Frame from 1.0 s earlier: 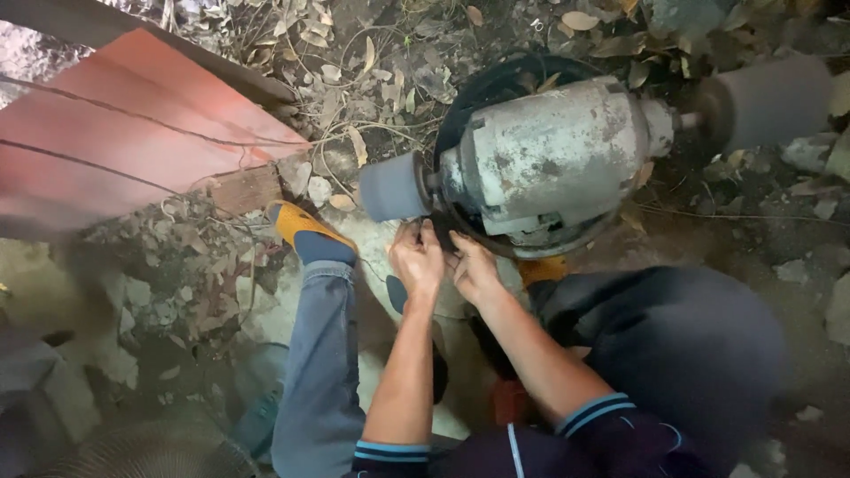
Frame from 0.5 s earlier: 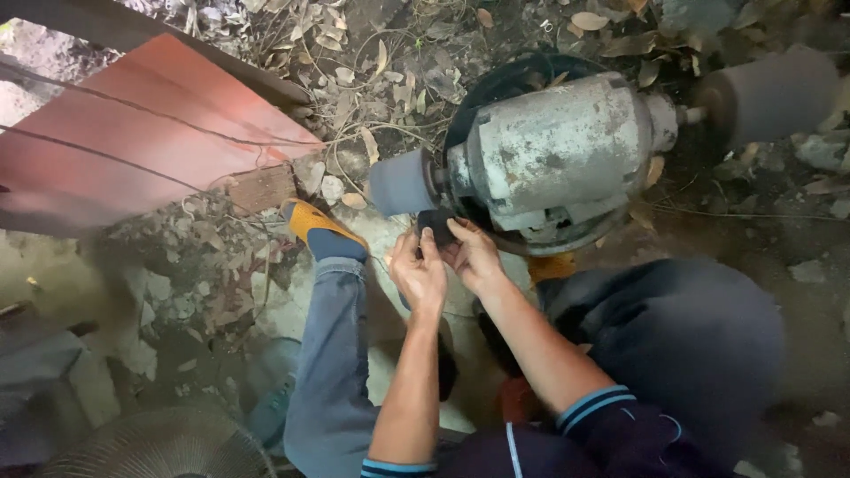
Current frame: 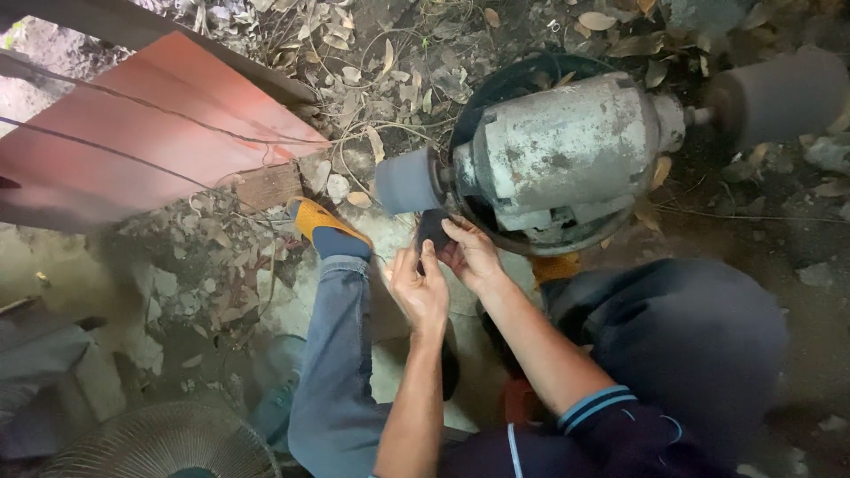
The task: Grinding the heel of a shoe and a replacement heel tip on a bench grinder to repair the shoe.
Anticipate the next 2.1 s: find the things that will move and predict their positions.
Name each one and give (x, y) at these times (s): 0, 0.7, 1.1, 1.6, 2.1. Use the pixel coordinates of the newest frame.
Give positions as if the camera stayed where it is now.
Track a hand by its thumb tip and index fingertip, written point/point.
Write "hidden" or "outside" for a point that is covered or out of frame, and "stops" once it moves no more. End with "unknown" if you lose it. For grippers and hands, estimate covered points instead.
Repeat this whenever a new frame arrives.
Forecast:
black rubber heel piece: (430, 234) (421, 243) (416, 251) (454, 238) (431, 227)
left hand: (426, 242)/(432, 243) (420, 259)/(421, 254) (419, 277)/(422, 276) (438, 213)/(438, 217) (431, 222)/(435, 228)
right hand: (442, 220)/(443, 217) (431, 223)/(437, 217) (416, 220)/(434, 230) (462, 241)/(451, 248) (456, 252)/(445, 259)

